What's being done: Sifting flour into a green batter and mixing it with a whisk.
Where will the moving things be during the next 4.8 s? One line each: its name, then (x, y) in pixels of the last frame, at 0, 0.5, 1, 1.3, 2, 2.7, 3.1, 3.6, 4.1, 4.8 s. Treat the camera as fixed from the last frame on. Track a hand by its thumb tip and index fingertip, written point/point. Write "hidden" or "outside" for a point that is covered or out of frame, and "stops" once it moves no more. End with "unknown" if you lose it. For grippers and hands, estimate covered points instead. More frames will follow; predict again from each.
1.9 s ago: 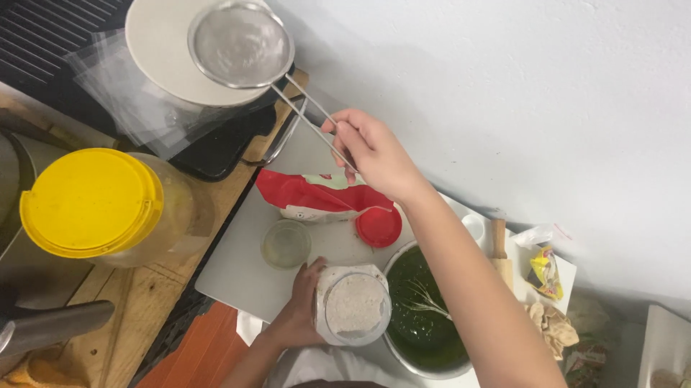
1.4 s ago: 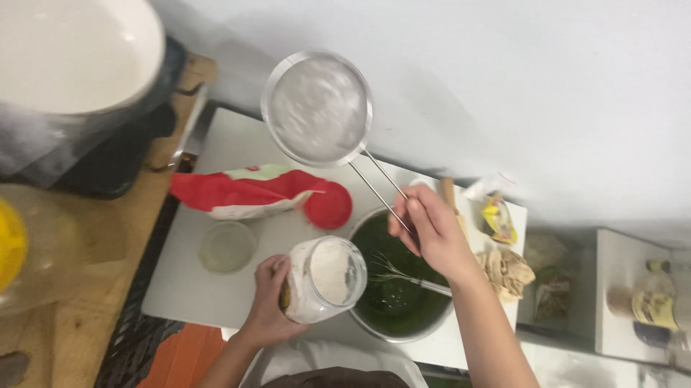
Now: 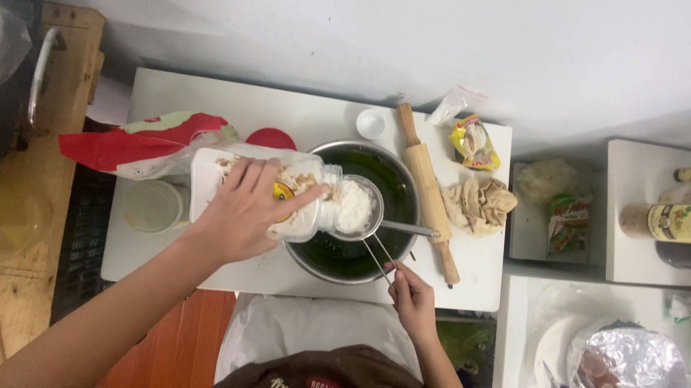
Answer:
metal mesh sieve with wire handle: (354, 210) (363, 216) (359, 208) (368, 204) (357, 204) (338, 200) (347, 194) (347, 215) (341, 224) (333, 213)
clear plastic jar of flour: (265, 195) (287, 193) (266, 200) (256, 219) (196, 230) stops
left hand: (278, 224)/(327, 185) (292, 215)/(361, 191) (271, 243)/(304, 188) (259, 267)/(212, 215) (235, 259)/(148, 241) (348, 255)/(357, 258) (339, 246)/(342, 254) (344, 264)/(338, 275) (336, 273)/(330, 284) (318, 256)/(316, 276)
right hand: (396, 271)/(385, 265) (393, 271)/(382, 266) (398, 271)/(385, 265) (402, 268)/(388, 262) (394, 265)/(381, 262) (358, 283)/(348, 281) (410, 248)/(396, 238) (394, 189)/(376, 159) (379, 190)/(356, 169) (382, 172)/(357, 152)

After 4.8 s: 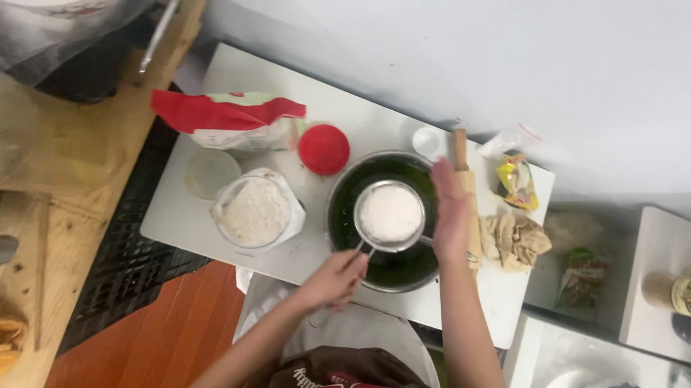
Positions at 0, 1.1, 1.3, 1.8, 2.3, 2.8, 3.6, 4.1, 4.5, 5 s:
metal mesh sieve with wire handle: (388, 219) (404, 206) (406, 204) (401, 198) (407, 200) (409, 197) (408, 198) (399, 191) (402, 208) (391, 209)
left hand: (366, 257)/(359, 276) (373, 248)/(354, 256) (373, 245)/(355, 254) (370, 241)/(354, 253) (377, 243)/(357, 254) (379, 238)/(363, 251) (381, 243)/(364, 257) (376, 238)/(359, 254) (372, 250)/(353, 263) (366, 250)/(353, 263)
right hand: (453, 188)/(424, 165) (491, 180)/(440, 149) (488, 176)/(436, 148) (520, 177)/(466, 138) (476, 196)/(428, 175) (469, 198)/(418, 185) (443, 206)/(413, 184) (437, 211)/(396, 195) (492, 184)/(456, 156) (462, 169)/(417, 146)

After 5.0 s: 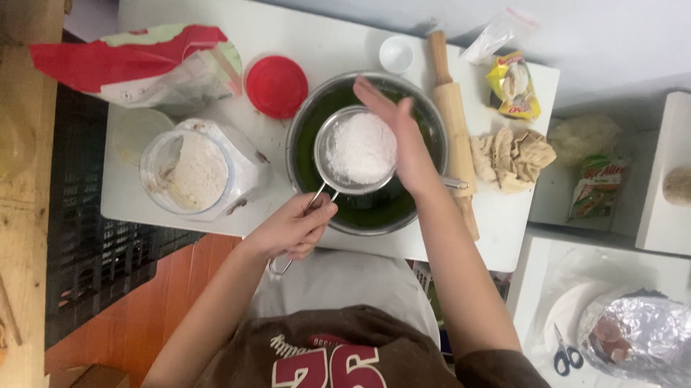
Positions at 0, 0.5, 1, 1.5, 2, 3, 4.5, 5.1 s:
metal mesh sieve with wire handle: (355, 153) (354, 153) (348, 155) (352, 153) (364, 166) (357, 154) (343, 167) (352, 180)
left hand: (332, 205)/(319, 221) (329, 205)/(314, 218) (322, 206)/(312, 219) (324, 202)/(314, 218) (335, 208)/(331, 232) (339, 205)/(330, 229) (319, 210)/(308, 232) (333, 222)/(326, 241)
right hand: (424, 89)/(374, 68) (419, 75)/(367, 63) (433, 85)/(384, 67) (472, 105)/(417, 74) (430, 110)/(391, 79) (427, 90)/(392, 57) (489, 149)/(440, 121) (389, 131)/(363, 107)

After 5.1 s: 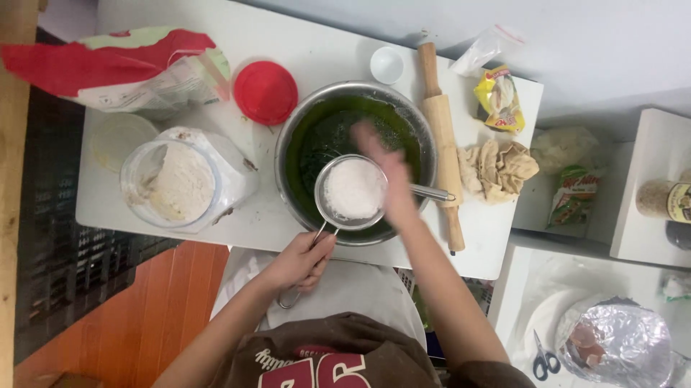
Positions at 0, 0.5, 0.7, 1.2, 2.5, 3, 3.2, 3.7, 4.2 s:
metal mesh sieve with wire handle: (351, 195) (341, 191) (337, 188) (333, 178) (344, 168) (362, 173) (353, 169) (361, 191) (361, 193)
left hand: (332, 237)/(324, 256) (326, 235)/(320, 254) (323, 233)/(319, 253) (320, 226)/(318, 247) (326, 220)/(316, 244) (341, 221)/(333, 244) (333, 217)/(324, 241) (332, 239)/(324, 260) (333, 238)/(319, 259)
right hand: (392, 152)/(364, 125) (401, 141)/(375, 116) (384, 142)/(365, 117) (359, 128)/(333, 107) (430, 164)/(371, 168) (398, 177)/(367, 156) (428, 188)/(374, 175) (442, 178)/(389, 151) (412, 184)/(376, 165)

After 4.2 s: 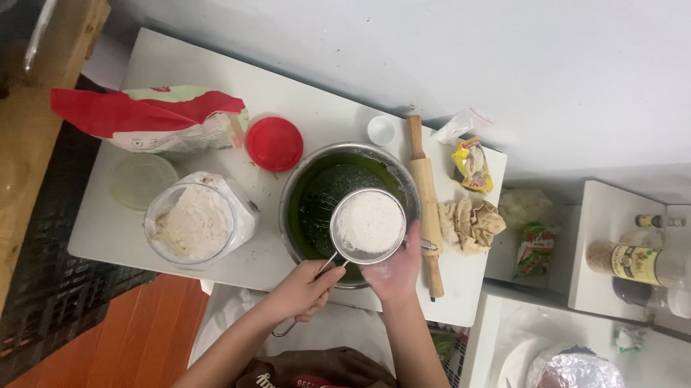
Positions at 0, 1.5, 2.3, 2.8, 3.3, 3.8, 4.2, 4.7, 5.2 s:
metal mesh sieve with wire handle: (367, 228) (371, 237) (357, 213) (339, 212) (337, 204) (365, 214) (378, 234) (379, 240) (359, 223)
left hand: (341, 269)/(326, 288) (339, 261)/(331, 297) (341, 265)/(329, 274) (327, 263)/(315, 271) (324, 262)/(312, 271) (347, 268)/(336, 278) (348, 272)/(339, 303) (348, 279)/(334, 308) (331, 261)/(321, 292)
right hand: (411, 222)/(380, 205) (414, 221)/(385, 214) (416, 222)/(374, 215) (417, 228)/(381, 219) (413, 238)/(384, 229) (429, 230)/(394, 211) (443, 225)/(413, 203) (409, 218)/(378, 195) (436, 228)/(390, 214)

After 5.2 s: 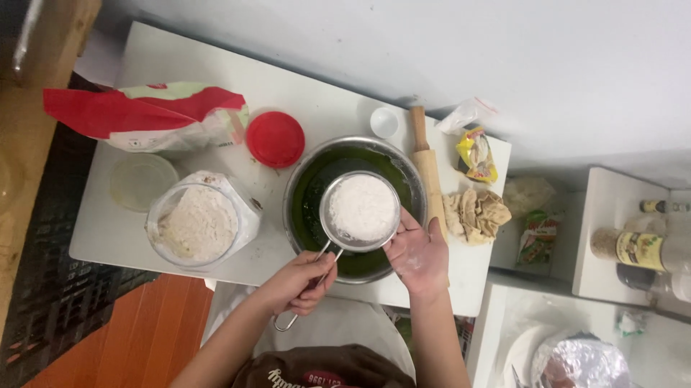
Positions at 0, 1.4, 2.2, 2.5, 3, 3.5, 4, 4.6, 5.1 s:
metal mesh sieve with wire handle: (358, 214) (361, 214) (367, 228) (367, 227) (366, 225) (364, 213) (365, 221) (351, 204) (363, 217)
left hand: (331, 253)/(323, 284) (334, 253)/(325, 281) (340, 264)/(330, 291) (341, 264)/(330, 290) (342, 264)/(332, 288) (349, 268)/(341, 273) (359, 284)/(336, 301) (327, 260)/(319, 250) (330, 268)/(332, 250)
right hand: (435, 217)/(389, 205) (400, 223)/(362, 212) (410, 208)/(382, 205) (409, 206)/(382, 204) (408, 206)/(382, 201) (407, 219)/(368, 216) (420, 217)/(388, 197) (408, 228)/(358, 220) (410, 207)/(372, 187)

